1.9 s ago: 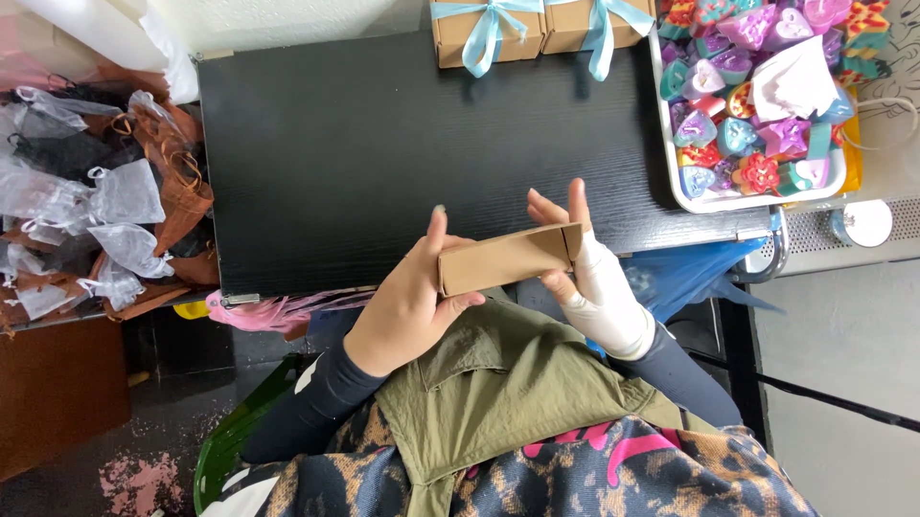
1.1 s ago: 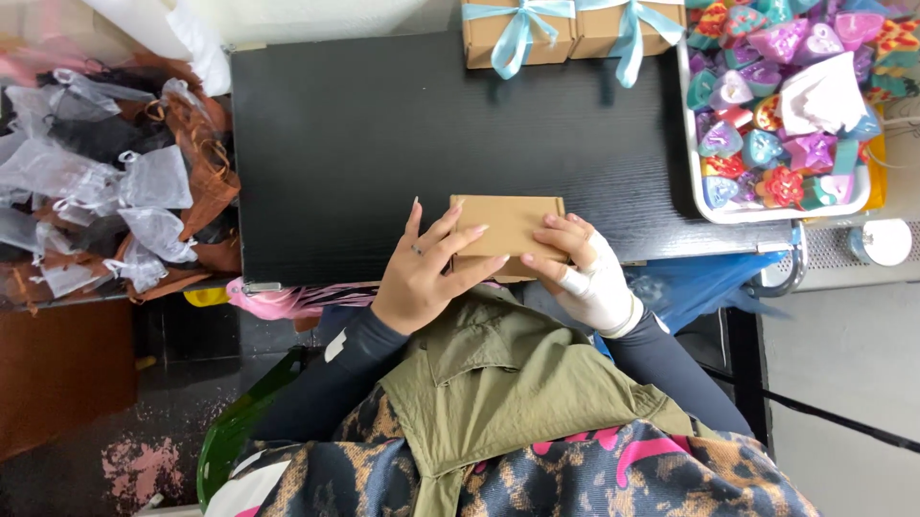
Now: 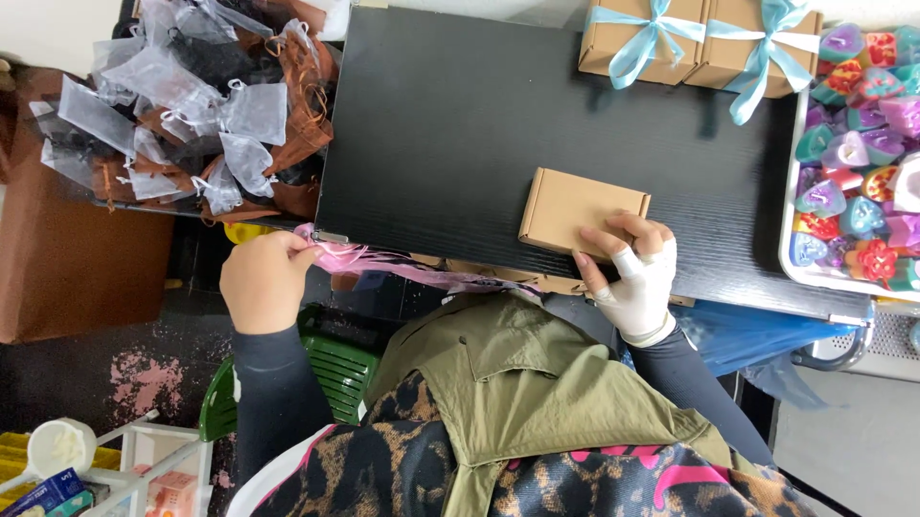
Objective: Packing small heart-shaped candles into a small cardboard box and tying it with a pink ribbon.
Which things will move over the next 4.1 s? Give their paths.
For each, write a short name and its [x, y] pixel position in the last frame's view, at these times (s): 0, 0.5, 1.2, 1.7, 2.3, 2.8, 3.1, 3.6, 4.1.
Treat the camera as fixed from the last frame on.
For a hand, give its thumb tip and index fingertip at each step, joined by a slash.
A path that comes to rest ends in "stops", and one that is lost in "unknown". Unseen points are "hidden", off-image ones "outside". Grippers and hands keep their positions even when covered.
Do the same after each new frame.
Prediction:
pink sheer ribbon: hidden hidden hidden hidden [298, 242] [408, 281] [442, 287] [553, 295] [514, 301]
left hand: [319, 251]/[303, 246] [302, 236]/[295, 238] [273, 255]/[266, 256] [300, 219]/[308, 209] [266, 231]/[265, 231] [440, 343]/[423, 331] [568, 336]/[559, 321] [496, 288]/[506, 251] [452, 297]/[468, 308]
right hand: [577, 254]/[588, 233] [578, 255]/[586, 232] [576, 254]/[585, 231] [576, 254]/[585, 232] [575, 254]/[585, 232] [573, 272]/[585, 244] [583, 338]/[540, 257] [684, 323]/[686, 289] [686, 316]/[690, 239]

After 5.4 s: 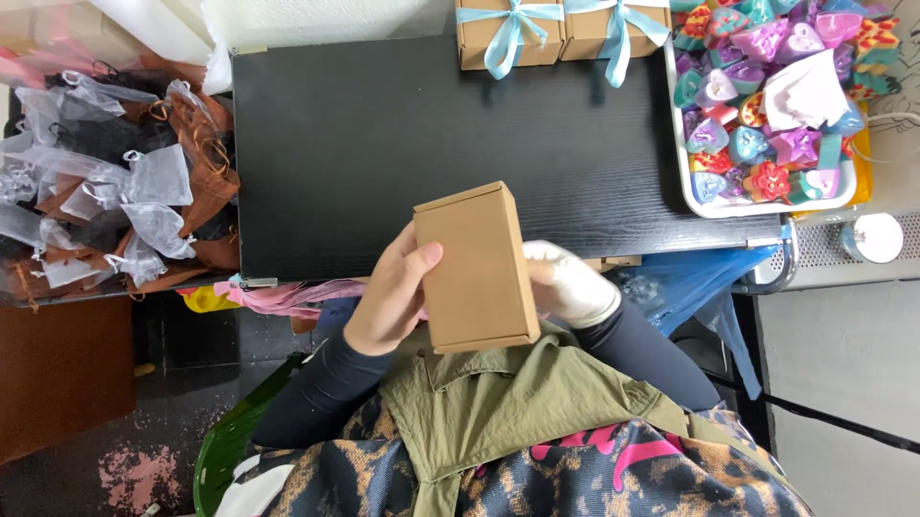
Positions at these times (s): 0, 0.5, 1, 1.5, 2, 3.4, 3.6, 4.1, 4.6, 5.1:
small brown cardboard box: [474, 267] [464, 235] [474, 229] [474, 229] [470, 233] [485, 220] [487, 223] [486, 226] [507, 240] [516, 238]
pink sheer ribbon: [423, 310] [531, 225] [531, 222] [544, 264] [571, 218] [530, 203] [514, 221] [505, 237] [503, 228] [510, 239]
left hand: [433, 244]/[461, 216] [447, 218]/[414, 171] [431, 229]/[404, 144] [537, 295]/[547, 179] [500, 300]/[540, 201] [523, 225]/[530, 173] [522, 223]/[510, 160] [517, 225]/[487, 151] [479, 223]/[495, 167] [471, 231]/[489, 182]
right hand: [520, 253]/[494, 259] [578, 216]/[571, 233] [571, 223]/[580, 200] [537, 225]/[520, 221] [644, 169]/[606, 195] [494, 303]/[478, 284] [527, 191]/[535, 174] [509, 214]/[500, 159] [543, 192]/[532, 175] [549, 253]/[557, 264]

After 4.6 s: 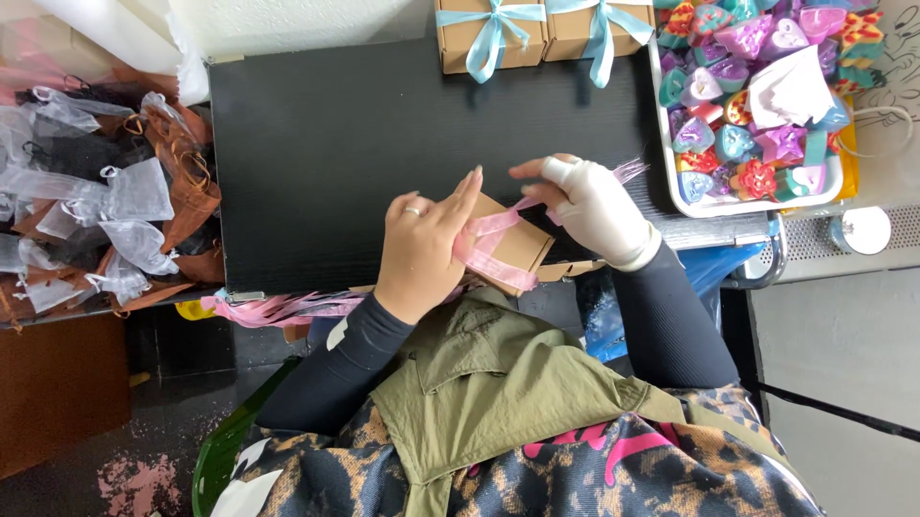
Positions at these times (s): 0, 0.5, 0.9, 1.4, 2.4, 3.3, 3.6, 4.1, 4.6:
small brown cardboard box: [493, 241] [503, 239] [505, 253] [556, 254] [576, 263] [481, 231] [480, 230] [478, 218] [481, 221]
pink sheer ribbon: [489, 230] [497, 240] [502, 254] [553, 257] [559, 261] [485, 227] [483, 224] [486, 211] [487, 211]
left hand: [465, 226]/[478, 169] [458, 234]/[473, 184] [460, 245]/[481, 195] [448, 238]/[458, 224] [497, 288]/[520, 271] [454, 230]/[427, 182] [456, 223]/[412, 172] [517, 289]/[518, 264] [460, 204]/[462, 185]
right hand: [527, 192]/[516, 175] [536, 253]/[545, 263] [544, 268]/[542, 292] [607, 252]/[597, 268] [604, 236]/[568, 230] [530, 220]/[555, 245] [545, 197]/[538, 223] [545, 206]/[536, 234] [542, 210]/[524, 235]

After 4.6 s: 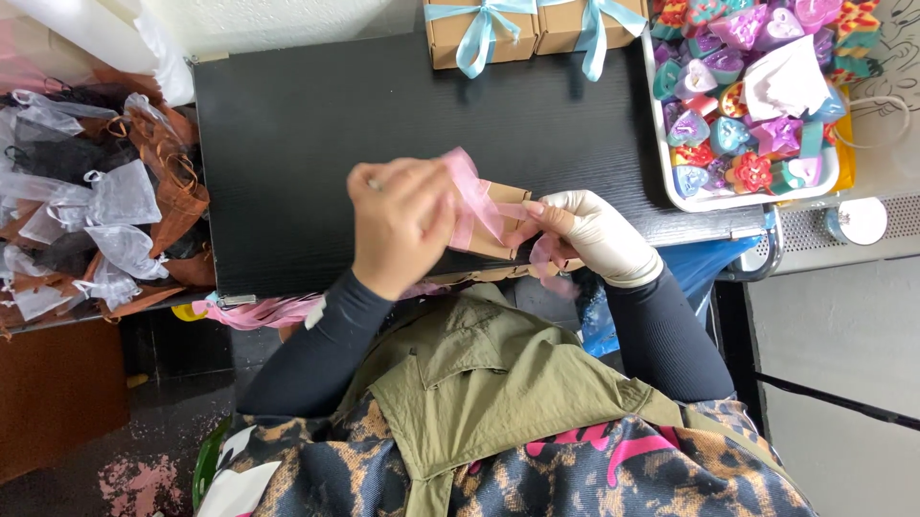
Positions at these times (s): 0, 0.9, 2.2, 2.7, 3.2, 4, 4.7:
small brown cardboard box: [474, 215] [468, 211] [490, 218] [493, 221] [462, 207] [468, 217] [468, 217]
left hand: [452, 199]/[454, 179] [477, 220]/[461, 199] [499, 217]/[485, 218] [511, 239]/[484, 223] [457, 231]/[439, 173] [422, 227]/[407, 244] [446, 280]/[452, 280]
right hand: [535, 204]/[517, 229] [558, 203]/[549, 233] [505, 240]/[515, 222] [566, 250]/[562, 250] [513, 261]/[522, 251] [508, 199]/[501, 182] [515, 221]/[498, 220]

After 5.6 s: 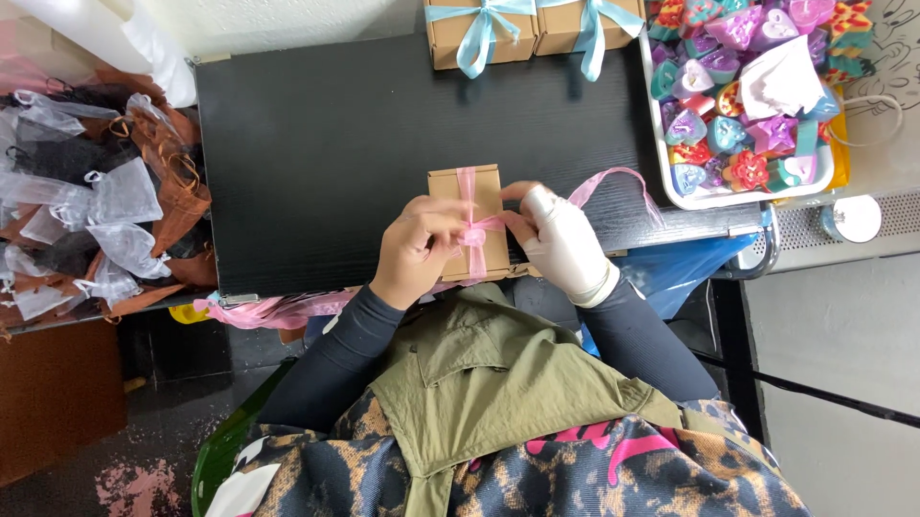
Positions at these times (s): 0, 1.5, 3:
left hand: [461, 231]/[464, 230] [465, 236]/[468, 238] [416, 250]/[392, 232]
right hand: [509, 220]/[501, 205] [490, 235]/[497, 226] [514, 218]/[524, 224]

